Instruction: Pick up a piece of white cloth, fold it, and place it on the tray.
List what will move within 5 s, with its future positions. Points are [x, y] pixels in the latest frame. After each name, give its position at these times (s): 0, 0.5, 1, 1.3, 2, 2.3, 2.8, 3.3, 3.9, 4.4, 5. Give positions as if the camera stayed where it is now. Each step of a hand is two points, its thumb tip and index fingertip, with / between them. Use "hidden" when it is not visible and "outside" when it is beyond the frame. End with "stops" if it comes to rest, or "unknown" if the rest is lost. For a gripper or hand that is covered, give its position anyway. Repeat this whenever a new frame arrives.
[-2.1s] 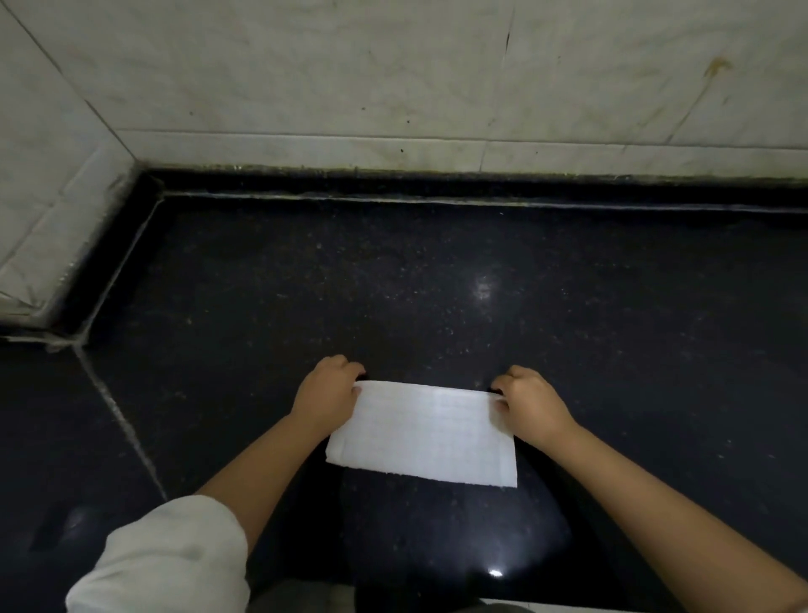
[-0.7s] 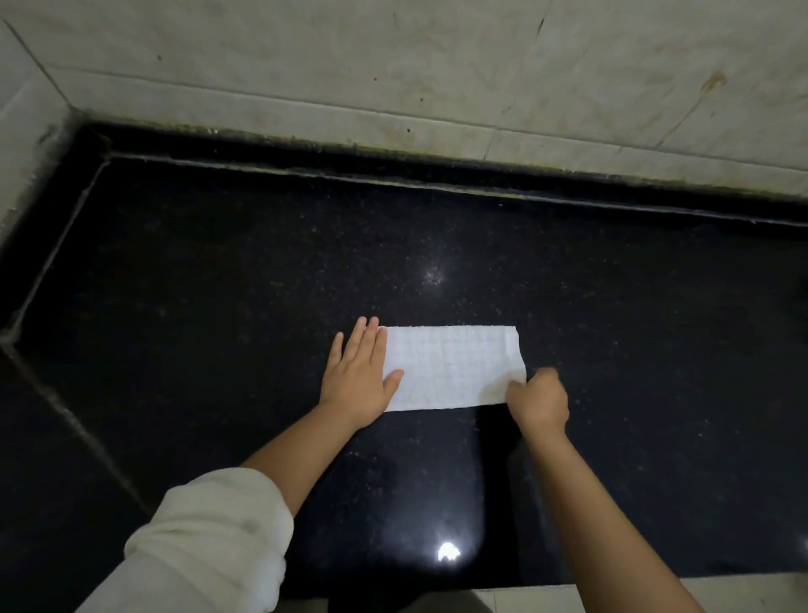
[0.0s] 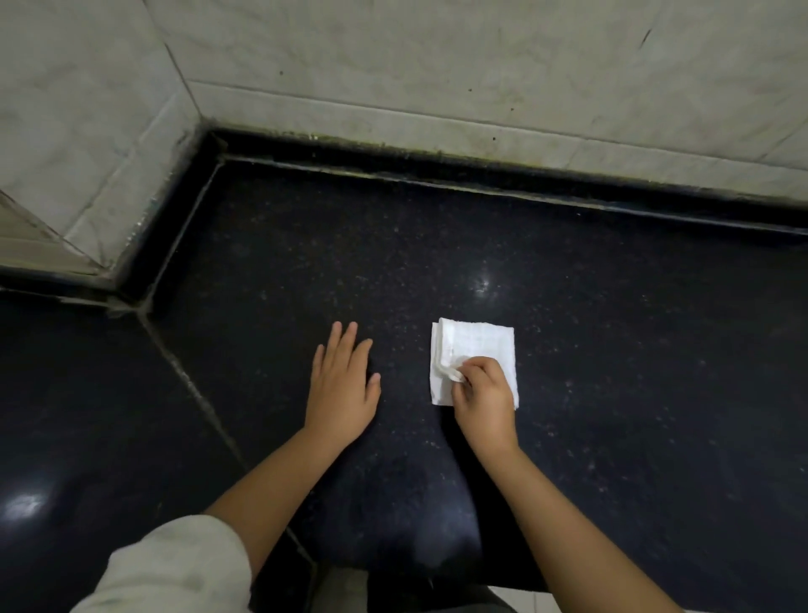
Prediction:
white cloth: [475, 359] [472, 365] [509, 377] outside outside outside outside outside hidden hidden hidden
left hand: [374, 364]/[365, 328] [410, 379]/[411, 346] [464, 428]/[479, 427] [775, 446]/[795, 437] outside outside outside outside unknown
right hand: [465, 379]/[459, 375] [506, 433]/[491, 398] [551, 414]/[533, 406] outside outside unknown

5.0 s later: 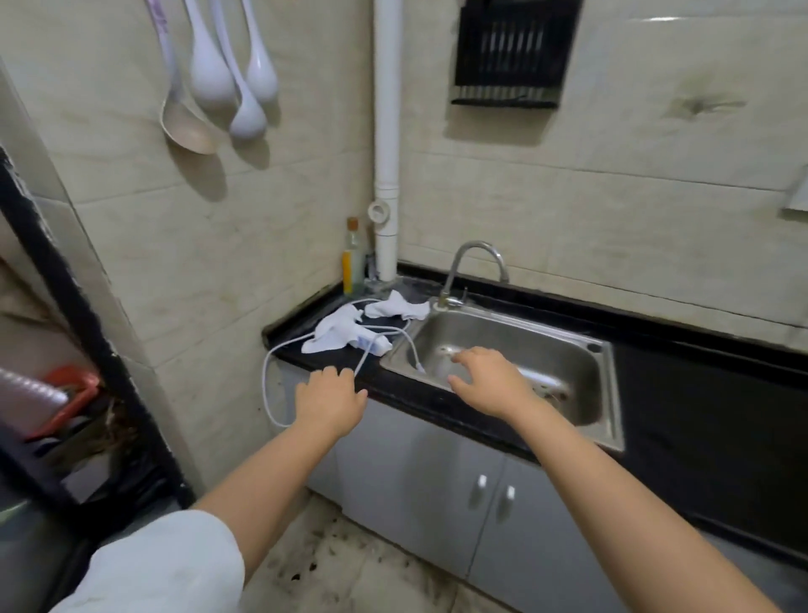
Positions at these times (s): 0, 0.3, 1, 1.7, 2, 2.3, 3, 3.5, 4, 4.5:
white cloth: [337, 330] [337, 330] [339, 322] [422, 274] [580, 292] outside outside outside outside outside
left hand: [362, 386]/[345, 379] [331, 348]/[317, 350] [325, 373]/[324, 361] [401, 248]/[401, 261] [548, 261]/[550, 267] [786, 345]/[783, 355] outside outside outside outside
right hand: [451, 372]/[454, 360] [389, 339]/[394, 339] [356, 357]/[357, 343] [458, 252]/[457, 255] [641, 282]/[635, 284] outside outside outside outside outside

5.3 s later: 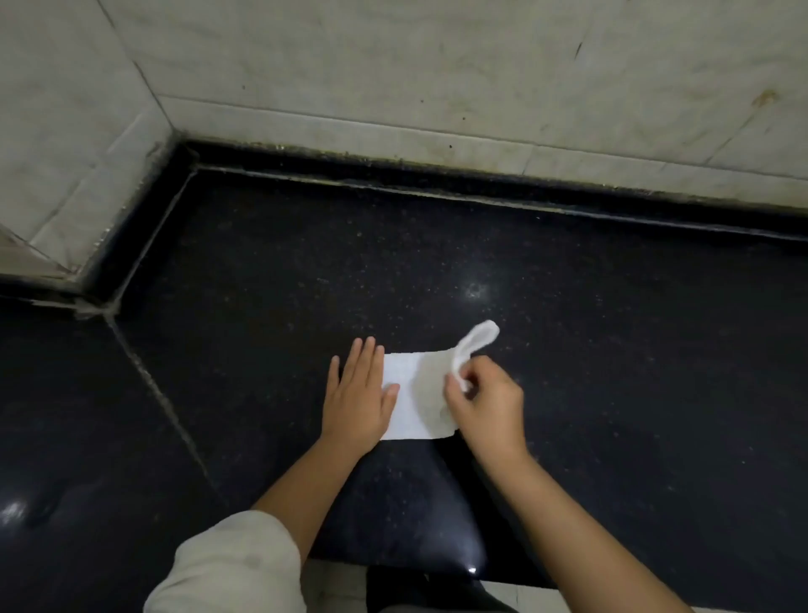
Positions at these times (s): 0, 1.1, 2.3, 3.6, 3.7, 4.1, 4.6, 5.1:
white cloth: [423, 393] [412, 395] outside outside outside outside hidden hidden
left hand: [397, 377]/[376, 339] [380, 462]/[383, 434] outside outside outside outside unknown
right hand: [456, 373]/[465, 390] [466, 461]/[445, 439] outside outside outside outside unknown

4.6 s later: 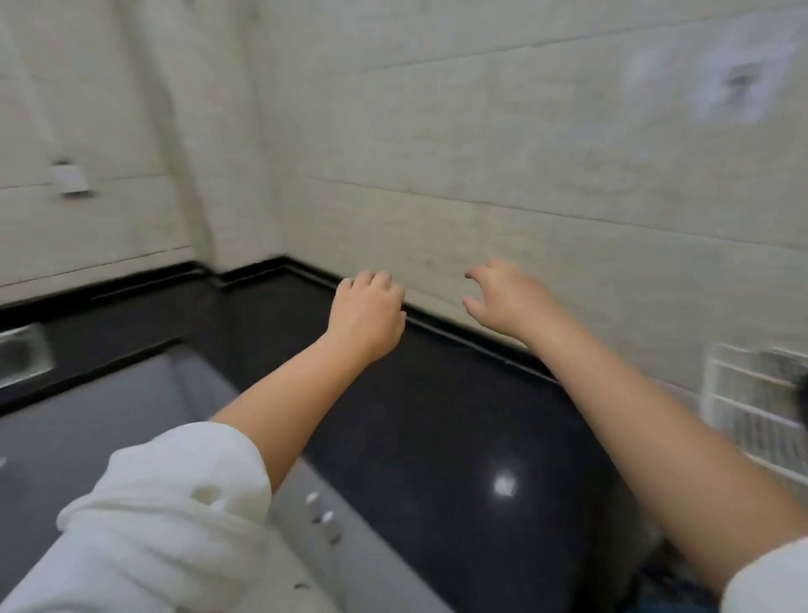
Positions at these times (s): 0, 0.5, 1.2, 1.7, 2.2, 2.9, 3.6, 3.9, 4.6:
white cloth: hidden outside outside outside outside outside [153, 297] [242, 267] [275, 329]
left hand: [401, 306]/[391, 293] outside outside outside outside outside [159, 275]/[153, 277] [227, 251]/[235, 253] [260, 316]/[262, 320]
right hand: [465, 294]/[471, 272] outside outside outside outside outside [191, 268]/[184, 270] [272, 252]/[279, 260] [298, 332]/[299, 336]

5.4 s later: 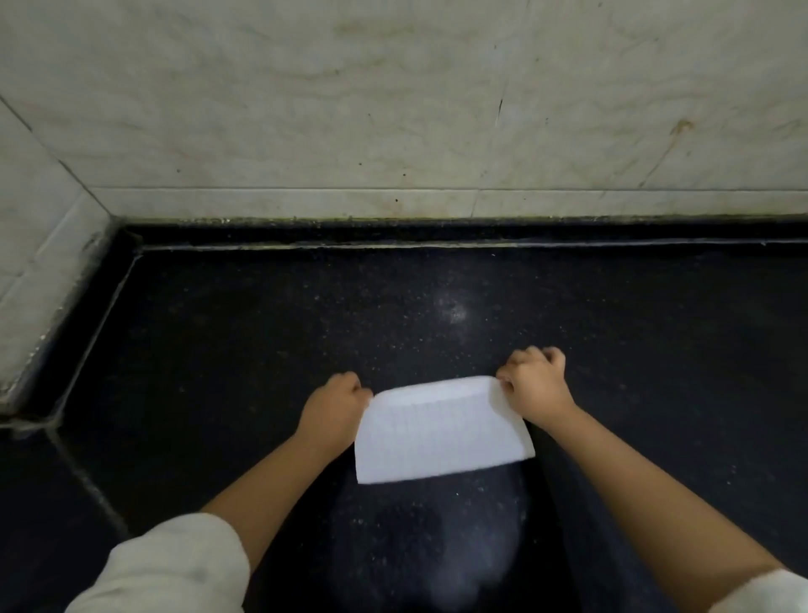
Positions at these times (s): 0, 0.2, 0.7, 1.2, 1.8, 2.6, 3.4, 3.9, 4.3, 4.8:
white cloth: [442, 430] [445, 346] [440, 406] [442, 406] [392, 402] [384, 409] [665, 442] outside hidden outside
left hand: [367, 425]/[361, 421] [356, 349]/[354, 351] [376, 427]/[369, 438] [395, 408]/[376, 367] [298, 431]/[282, 407] [324, 445]/[323, 434] [594, 425]/[580, 423] outside unknown
right hand: [512, 375]/[500, 378] [537, 339]/[530, 340] [516, 418]/[518, 421] [510, 418]/[520, 428] [356, 469]/[356, 450] [414, 465]/[397, 440] [704, 422]/[662, 404] outside unknown

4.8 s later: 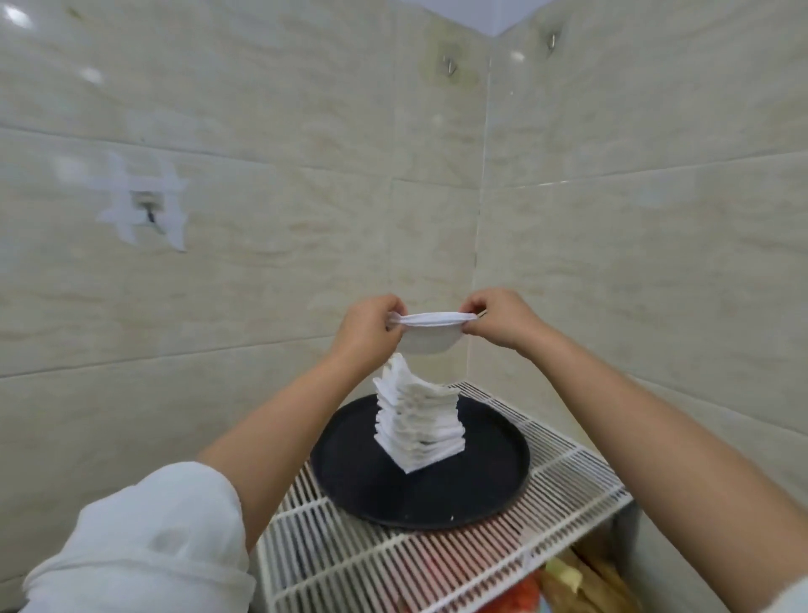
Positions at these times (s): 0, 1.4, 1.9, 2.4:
white cloth: [432, 330] [412, 378] [420, 382] [409, 386]
left hand: [397, 319]/[400, 315] [396, 393]/[404, 400] [403, 377]/[369, 356] [385, 383]/[395, 404]
right hand: [469, 324]/[457, 320] [435, 388]/[421, 392] [437, 379]/[423, 391] [434, 387]/[423, 398]

